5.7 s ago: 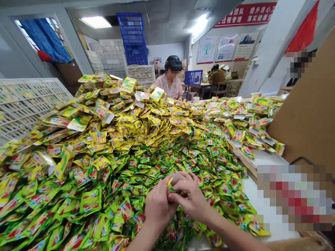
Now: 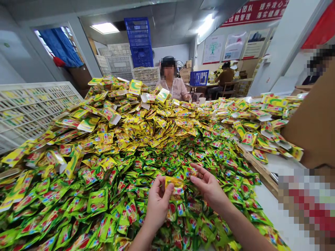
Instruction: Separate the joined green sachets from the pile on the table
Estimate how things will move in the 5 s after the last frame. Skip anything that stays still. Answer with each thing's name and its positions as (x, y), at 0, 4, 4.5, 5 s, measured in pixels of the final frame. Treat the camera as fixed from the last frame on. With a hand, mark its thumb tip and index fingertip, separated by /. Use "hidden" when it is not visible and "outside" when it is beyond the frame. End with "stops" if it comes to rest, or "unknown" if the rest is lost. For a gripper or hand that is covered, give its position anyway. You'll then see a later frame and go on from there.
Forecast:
small yellow-green carton: hidden (159, 118) (179, 162) (174, 173)
yellow and green sachet bunch: (174, 185) hidden (184, 181) (202, 162)
left hand: (173, 183)/(171, 185) (151, 114)/(151, 117) (179, 168)/(167, 149) (174, 184)/(167, 168)

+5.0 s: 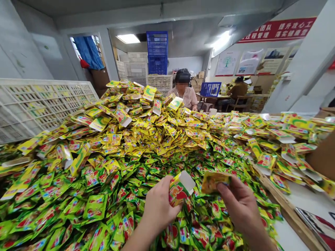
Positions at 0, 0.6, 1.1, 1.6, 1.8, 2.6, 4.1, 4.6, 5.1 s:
small yellow-green carton: (180, 189) (184, 197) (186, 204) (187, 200) (188, 203) (183, 200) (221, 192) hidden hidden
yellow and green sachet bunch: (215, 183) (199, 190) (194, 192) hidden hidden hidden hidden hidden hidden
left hand: (178, 202)/(173, 182) (180, 204)/(181, 188) (182, 217)/(187, 191) (180, 211)/(183, 189) (185, 215)/(186, 191) (184, 209)/(182, 187) (176, 187)/(170, 172) (178, 189)/(175, 179) (175, 185)/(176, 181)
right hand: (214, 186)/(209, 177) (197, 193)/(193, 189) (196, 193)/(192, 187) (195, 192)/(191, 181) (194, 190)/(195, 183) (193, 194)/(192, 187) (224, 178)/(222, 171) (215, 148)/(216, 146) (213, 154)/(214, 152)

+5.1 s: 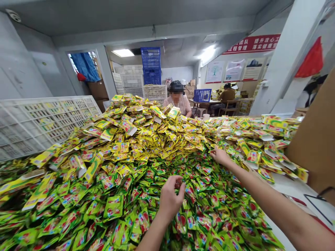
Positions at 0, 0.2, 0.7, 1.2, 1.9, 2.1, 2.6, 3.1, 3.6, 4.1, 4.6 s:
small yellow-green carton: (128, 126) (128, 126) (128, 126) (128, 126) (130, 122) (154, 144) (184, 183) (183, 194) (187, 196) (190, 202) (188, 197)
yellow and green sachet bunch: hidden hidden hidden (186, 182) (194, 186) (194, 193) (200, 187) (194, 185) (194, 186) hidden hidden
left hand: (181, 182)/(181, 179) (168, 162)/(167, 160) (163, 154)/(164, 154) (185, 179)/(184, 182) (132, 126)/(130, 121) (155, 144)/(155, 138) (186, 198)/(186, 173) (180, 202)/(180, 184) (185, 203)/(185, 187) (191, 208)/(186, 189) (188, 204)/(184, 187)
right hand: (209, 155)/(210, 153) (207, 160)/(208, 157) (208, 161)/(207, 161) (192, 174)/(185, 180) (193, 182)/(188, 182) (197, 192)/(186, 182) (202, 186)/(194, 182) (195, 189)/(191, 185) (196, 187)/(192, 186) (192, 189)/(193, 181) (185, 203)/(186, 201)

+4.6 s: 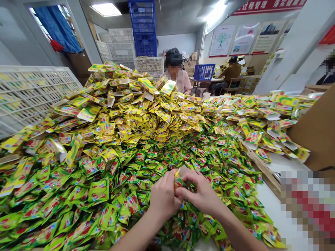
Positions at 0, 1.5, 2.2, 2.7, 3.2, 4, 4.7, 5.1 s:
small yellow-green carton: (74, 150) (74, 150) (74, 150) (74, 150) (74, 150) (74, 150) (74, 150) (111, 157)
yellow and green sachet bunch: hidden hidden hidden hidden hidden (190, 159) (183, 176) (187, 172)
left hand: (179, 185)/(176, 169) (179, 179)/(175, 171) (179, 177)/(172, 177) (178, 173)/(171, 177) (176, 176)/(175, 169) (143, 158)/(141, 158) (177, 184)/(186, 184) (92, 148)/(83, 143)
right hand: (176, 186)/(177, 185) (186, 184)/(179, 179) (180, 180)/(175, 183) (179, 180)/(181, 175) (222, 110)/(223, 108) (184, 157)/(185, 156) (183, 169)/(181, 175) (182, 176)/(186, 182)

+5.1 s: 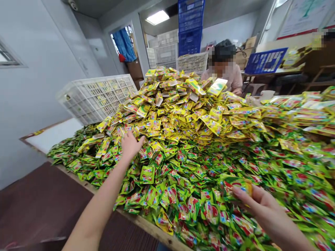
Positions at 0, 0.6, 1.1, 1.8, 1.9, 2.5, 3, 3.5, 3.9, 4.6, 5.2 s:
small yellow-green carton: (157, 149) (221, 180) (219, 193) (218, 191) (219, 193) (260, 185) hidden hidden hidden hidden hidden
yellow and green sachet bunch: (237, 187) (283, 176) (244, 189) hidden hidden hidden hidden hidden hidden hidden hidden
green sachet: hidden hidden hidden hidden hidden hidden hidden (247, 173) (221, 184) (227, 189) (246, 180)
left hand: (145, 139)/(139, 134) (229, 193)/(215, 167) (223, 200)/(222, 183) (219, 201)/(215, 180) (219, 202)/(217, 181) (221, 190)/(216, 175) (214, 184)/(213, 173) (225, 190)/(219, 176) (223, 187)/(216, 184) (226, 189)/(217, 189) (233, 173)/(236, 164)
right hand: (230, 189)/(232, 197) (271, 178)/(268, 177) (237, 193)/(232, 190) (219, 194)/(220, 198) (212, 202)/(217, 206) (262, 174)/(262, 158) (272, 145)/(271, 139) (249, 174)/(245, 164) (222, 192)/(222, 181) (232, 195)/(236, 199) (252, 186)/(247, 179)

